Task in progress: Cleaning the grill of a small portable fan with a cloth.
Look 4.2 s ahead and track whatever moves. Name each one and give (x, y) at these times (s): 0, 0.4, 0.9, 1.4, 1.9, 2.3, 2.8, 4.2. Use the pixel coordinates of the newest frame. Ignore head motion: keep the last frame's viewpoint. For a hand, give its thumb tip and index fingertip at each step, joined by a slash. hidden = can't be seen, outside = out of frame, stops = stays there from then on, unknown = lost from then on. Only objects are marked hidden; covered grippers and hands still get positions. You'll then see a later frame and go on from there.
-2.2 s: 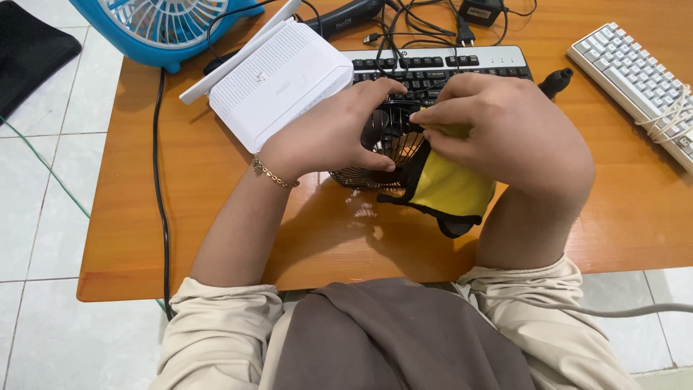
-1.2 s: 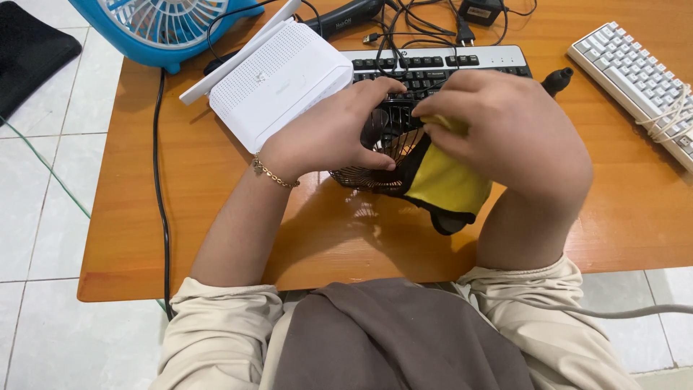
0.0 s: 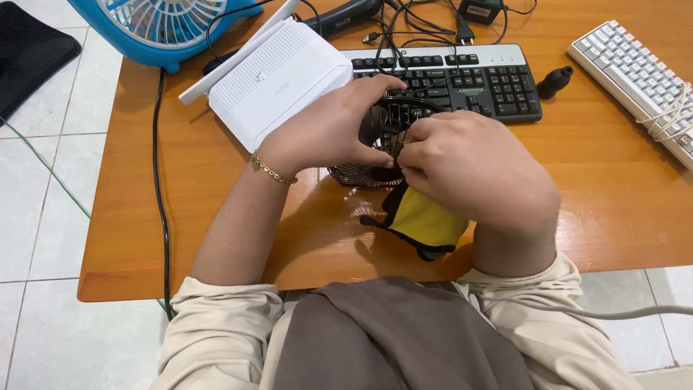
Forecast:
small black wire fan: (386, 143) (384, 142) (386, 143) (386, 143) (387, 142) (389, 143) (389, 153) (397, 152)
yellow cloth with black trim: (427, 217) (432, 179) (442, 190) (422, 206) (433, 215) (440, 186) (441, 198) (476, 198)
left hand: (386, 164)/(402, 85) (386, 161)/(402, 84) (389, 163)/(403, 86) (390, 166)/(403, 86) (389, 165)/(403, 87) (389, 164)/(404, 86) (406, 154)/(415, 99) (415, 145)/(406, 132)
right hand: (407, 168)/(413, 166) (433, 122)/(435, 108) (435, 140)/(432, 127) (424, 167)/(419, 157) (445, 190)/(430, 180) (456, 124)/(448, 108) (459, 150)/(448, 135) (435, 146)/(431, 124)

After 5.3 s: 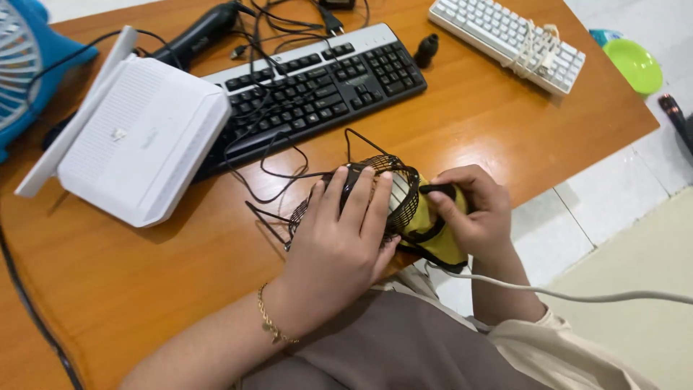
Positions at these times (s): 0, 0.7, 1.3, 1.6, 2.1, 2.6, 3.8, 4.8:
small black wire fan: (360, 203) (364, 187) (321, 160) (315, 159) (316, 159) (317, 160) (312, 158) (323, 171)
yellow cloth with black trim: (436, 225) (426, 226) (387, 211) (379, 212) (376, 216) (378, 222) (376, 226) (392, 211)
left hand: (393, 240)/(385, 174) (396, 214)/(373, 153) (338, 157)/(303, 106) (340, 158)/(297, 103) (339, 159)/(299, 103) (337, 159)/(300, 106) (339, 158)/(301, 107) (352, 183)/(320, 122)
right hand: (436, 194)/(440, 182) (421, 190)/(432, 180) (370, 164)/(379, 159) (363, 163)/(372, 160) (359, 170)/(365, 167) (356, 177)/(362, 171) (357, 188)/(361, 177) (381, 138)/(383, 129)

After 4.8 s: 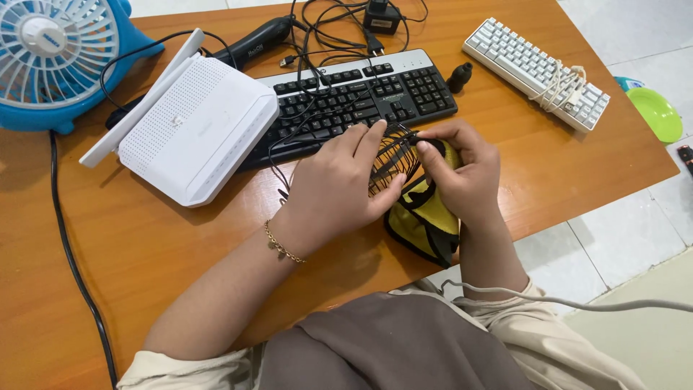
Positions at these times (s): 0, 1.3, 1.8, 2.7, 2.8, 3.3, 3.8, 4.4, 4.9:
small black wire fan: (374, 165) (363, 157) stops
yellow cloth with black trim: (424, 211) (405, 225) (404, 225) (399, 223) (400, 223) (402, 223) (410, 225) (401, 226) (403, 229)
left hand: (397, 178)/(379, 122) (383, 160)/(359, 109) stops
right hand: (423, 145)/(425, 138) (393, 181)/(398, 173) (390, 183)/(396, 176) (388, 182)/(398, 178) (387, 183)/(398, 178) (387, 187)/(395, 180) (393, 185)/(397, 177) (386, 179)/(397, 173) (389, 179)/(389, 167)

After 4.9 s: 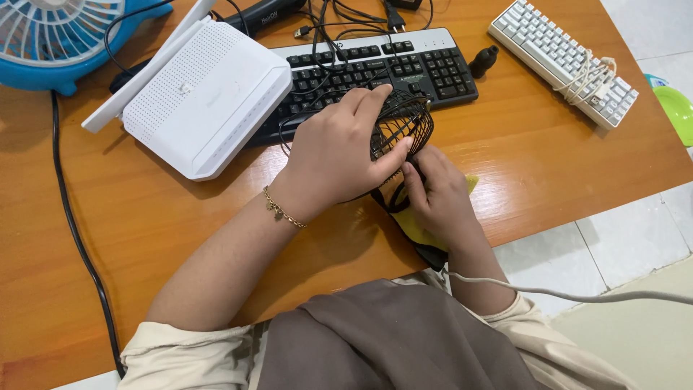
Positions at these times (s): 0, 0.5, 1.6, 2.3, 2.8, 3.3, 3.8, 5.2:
small black wire fan: (382, 138) (380, 138) (383, 138) (376, 140) (377, 143) (396, 150) (384, 143) (379, 142)
yellow cloth with black trim: (416, 219) (412, 219) (413, 220) (427, 222) (426, 212) (438, 203) (426, 212) (423, 221)
left hand: (404, 145)/(383, 87) (404, 144)/(382, 88) (405, 143)/(384, 87) (397, 138)/(377, 82) (397, 142)/(378, 86) (415, 167)/(406, 104) (403, 147)/(385, 89) (397, 143)/(383, 88)
right hand: (406, 166)/(407, 154) (407, 165)/(408, 156) (406, 169)/(408, 163) (433, 175)/(430, 180) (446, 159)/(448, 152) (454, 139)/(459, 129) (419, 163)/(426, 157) (405, 171)/(418, 156)

